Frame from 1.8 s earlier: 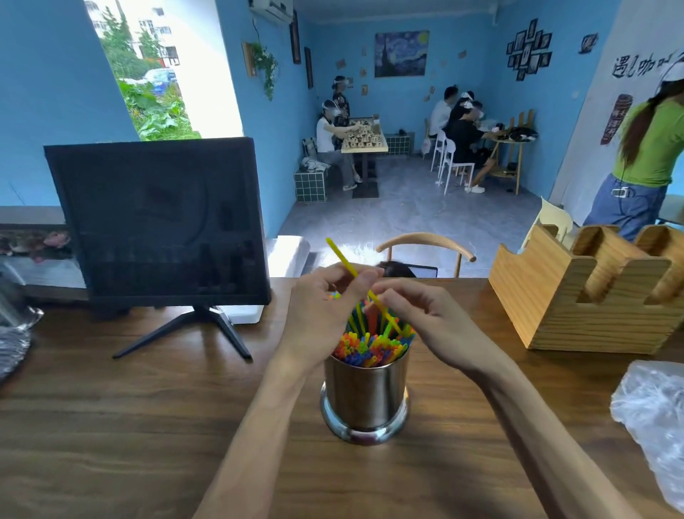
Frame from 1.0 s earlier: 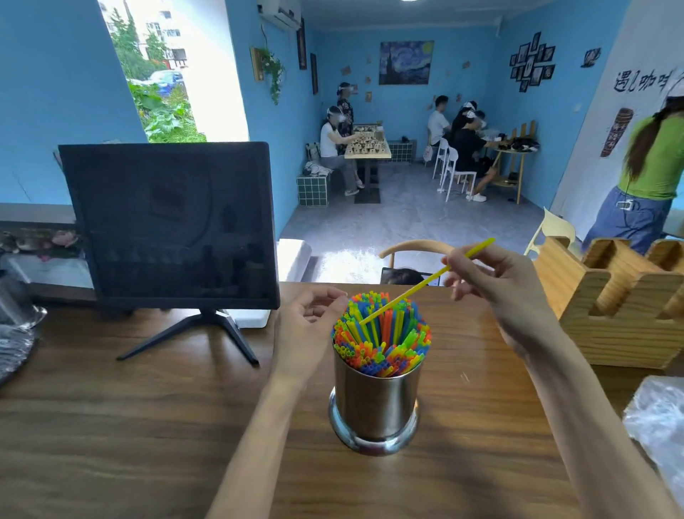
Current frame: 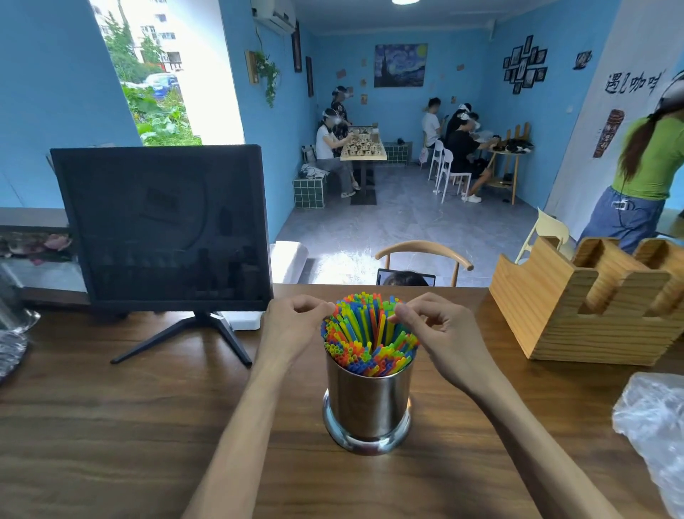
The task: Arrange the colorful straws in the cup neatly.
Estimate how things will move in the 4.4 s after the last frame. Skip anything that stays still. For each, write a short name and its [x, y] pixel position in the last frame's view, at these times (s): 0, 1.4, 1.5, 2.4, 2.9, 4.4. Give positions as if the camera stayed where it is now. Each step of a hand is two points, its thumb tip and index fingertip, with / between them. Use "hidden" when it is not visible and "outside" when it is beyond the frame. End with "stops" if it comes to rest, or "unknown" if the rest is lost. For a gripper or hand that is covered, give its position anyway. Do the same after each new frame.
red-orange straw: hidden [404, 307] [393, 318] hidden hidden hidden
green straw: hidden hidden hidden [334, 301] [397, 291] hidden
left hand: [333, 299]/[332, 308] [337, 336]/[333, 336] [337, 339]/[334, 334] [319, 259]/[308, 246] [305, 275]/[290, 268] [360, 336]/[367, 304]
right hand: [401, 307]/[393, 322] [389, 298]/[399, 262] [378, 309]/[381, 288] [360, 316]/[347, 286] [426, 291]/[432, 291] [406, 317]/[393, 299]

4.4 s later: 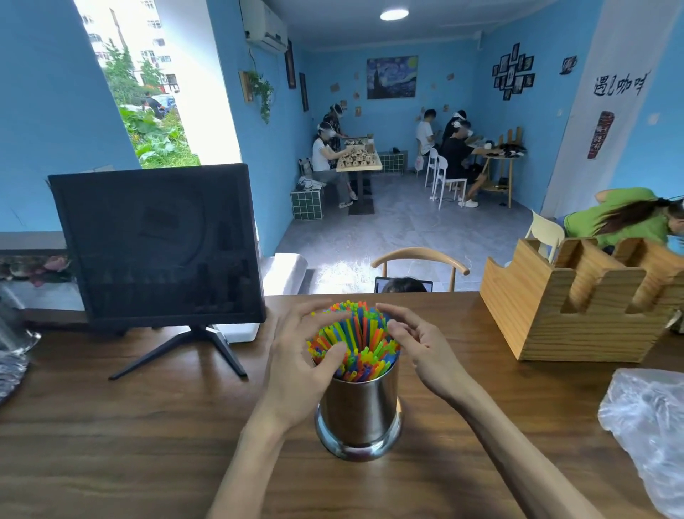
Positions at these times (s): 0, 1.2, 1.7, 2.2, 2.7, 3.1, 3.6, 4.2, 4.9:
red-orange straw: hidden [378, 309] [367, 312] [336, 263] [308, 284] [323, 313] hidden hidden hidden
red-orange straw: hidden hidden hidden hidden hidden hidden hidden [355, 267] [315, 291]
left hand: [342, 342]/[347, 312] [362, 331]/[353, 302] [362, 295]/[351, 278] [305, 250]/[296, 239] [244, 245]/[242, 233] [313, 274]/[316, 267] [344, 314]/[350, 306] [339, 284]/[341, 284] [310, 266]/[281, 234]
right hand: [389, 322]/[376, 305] [367, 286]/[368, 281] [356, 288]/[362, 275] [370, 279]/[364, 282] [378, 290]/[372, 293] [352, 314]/[361, 319] [358, 321]/[358, 319] [407, 229]/[406, 228] [375, 321]/[379, 321]

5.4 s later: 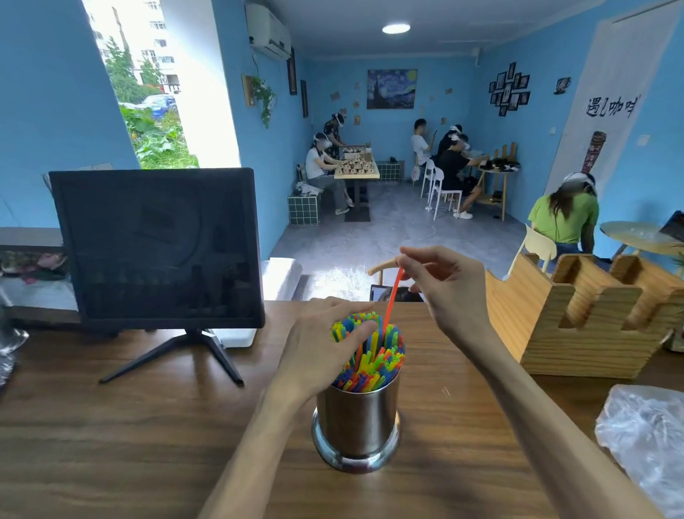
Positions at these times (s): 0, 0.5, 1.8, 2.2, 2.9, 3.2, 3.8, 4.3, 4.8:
red-orange straw: [391, 301] [396, 272] [335, 314] [338, 313] hidden hidden hidden hidden hidden
pair of green and red-orange straws: hidden hidden hidden hidden hidden hidden [398, 241] [329, 302] hidden
left hand: [372, 318]/[372, 303] [344, 293]/[350, 289] [337, 300]/[340, 282] [346, 304]/[349, 288] [351, 314]/[354, 301] [352, 347]/[369, 297] [359, 284]/[369, 291] [317, 265]/[320, 254] [359, 330]/[359, 323]
right hand: [400, 259]/[400, 250] [451, 234]/[452, 224] [384, 336]/[383, 327] [386, 344]/[388, 345] [387, 339]/[388, 328] [385, 327]/[385, 313] [444, 192]/[451, 177] [356, 355]/[353, 349] [378, 377]/[372, 315]

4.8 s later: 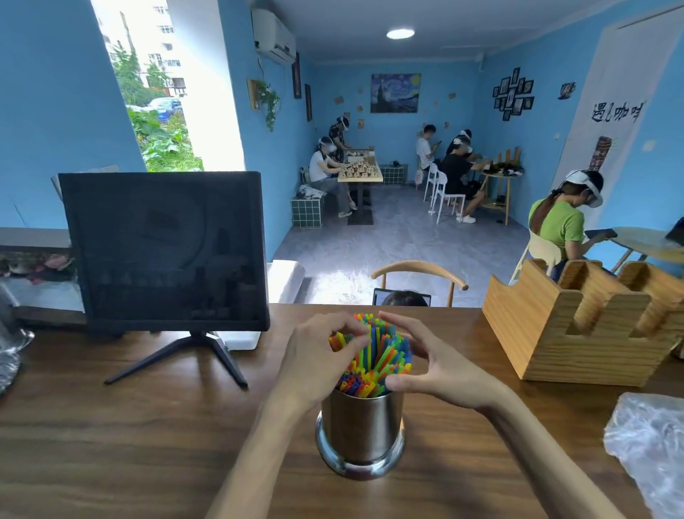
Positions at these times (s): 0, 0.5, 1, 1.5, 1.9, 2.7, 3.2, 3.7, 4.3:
yellow straw: hidden hidden hidden hidden hidden hidden [342, 322] [353, 285] hidden
left hand: [366, 335]/[366, 328] [345, 331]/[350, 306] [330, 331]/[342, 316] [328, 336]/[344, 325] [330, 337]/[342, 323] [343, 338]/[340, 341] [322, 275]/[327, 278] [271, 266]/[275, 256] [340, 336]/[348, 324]
right hand: [385, 383]/[379, 320] [384, 343]/[382, 311] [395, 337]/[378, 322] [363, 317]/[362, 320] [366, 319]/[369, 320] [368, 319]/[367, 322] [353, 312]/[340, 300] [395, 292]/[391, 301] [362, 338]/[373, 345]

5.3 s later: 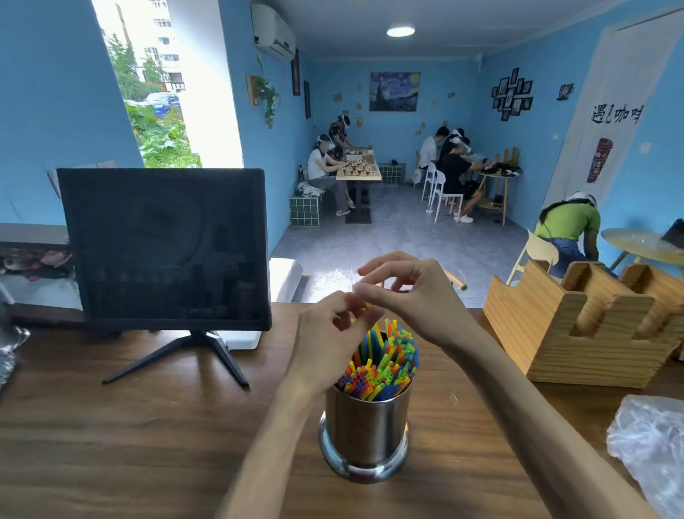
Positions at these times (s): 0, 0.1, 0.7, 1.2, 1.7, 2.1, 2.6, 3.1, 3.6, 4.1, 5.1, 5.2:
yellow straw: [376, 326] [372, 311] [408, 300] hidden hidden hidden hidden hidden hidden hidden hidden hidden
red-orange straw: hidden hidden hidden hidden [357, 321] [357, 275] [364, 312] [375, 309] [391, 319] [329, 268] [394, 299] [394, 292]
yellow straw: hidden hidden hidden hidden hidden [361, 273] [409, 259] [384, 312] [402, 276] [411, 262] [405, 276] [403, 271]
left hand: [377, 302]/[376, 301] [367, 285]/[372, 286] [381, 355]/[372, 346] [351, 297]/[355, 296] [360, 291]/[353, 299] [340, 224]/[338, 224] [310, 250]/[302, 250] [318, 262]/[311, 252] [347, 325]/[349, 314] [334, 304]/[338, 302] [386, 345]/[380, 340] [389, 341]/[380, 335]
right hand: [357, 283]/[357, 286] [365, 278]/[356, 273] [417, 270]/[410, 272] [373, 327]/[373, 345] [389, 312]/[376, 332] [367, 295]/[354, 295] [440, 271]/[427, 271] [407, 321]/[399, 311] [445, 307]/[439, 292] [454, 292]/[444, 294] [407, 247]/[445, 197] [406, 243]/[432, 193]

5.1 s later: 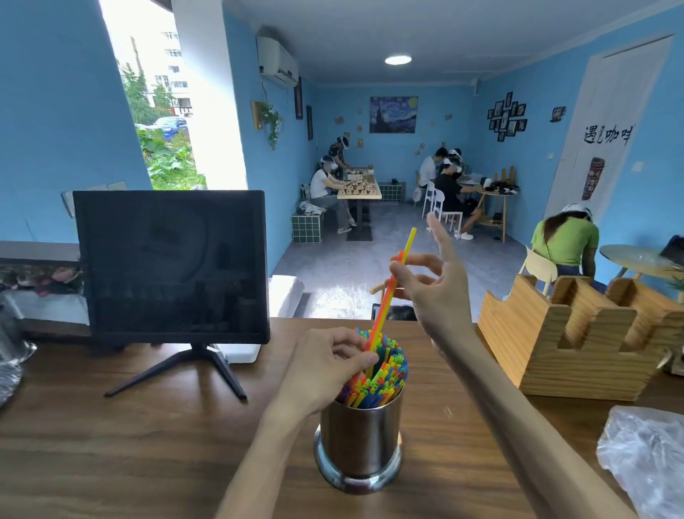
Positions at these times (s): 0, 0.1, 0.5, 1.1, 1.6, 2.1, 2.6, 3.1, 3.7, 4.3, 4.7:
red-orange straw: [383, 310] [382, 304] [373, 333] hidden hidden hidden hidden hidden hidden hidden hidden
yellow straw: [392, 289] [391, 284] [383, 329] hidden hidden hidden hidden hidden hidden hidden hidden
red-orange straw: hidden hidden hidden hidden [344, 331] [347, 280] [371, 289] [333, 318] hidden hidden hidden
red-orange straw: hidden hidden hidden hidden [348, 331] [351, 282] [399, 249] [379, 318] hidden hidden hidden
left hand: [376, 354]/[370, 349] [378, 351]/[370, 345] [327, 330]/[335, 330] [345, 318]/[345, 323] [344, 305]/[345, 315] [311, 217]/[320, 224] [301, 289]/[301, 278] [311, 263]/[297, 249] [353, 324]/[350, 330] [375, 351]/[371, 343] [381, 349]/[382, 334]
right hand: [394, 262]/[429, 215] [393, 258]/[416, 212] [387, 280]/[394, 263] [362, 357]/[362, 351] [367, 346]/[366, 345] [369, 296]/[356, 305] [441, 260]/[443, 252] [386, 288]/[388, 264] [379, 325]/[374, 328] [387, 339]/[379, 340] [391, 340]/[384, 342]

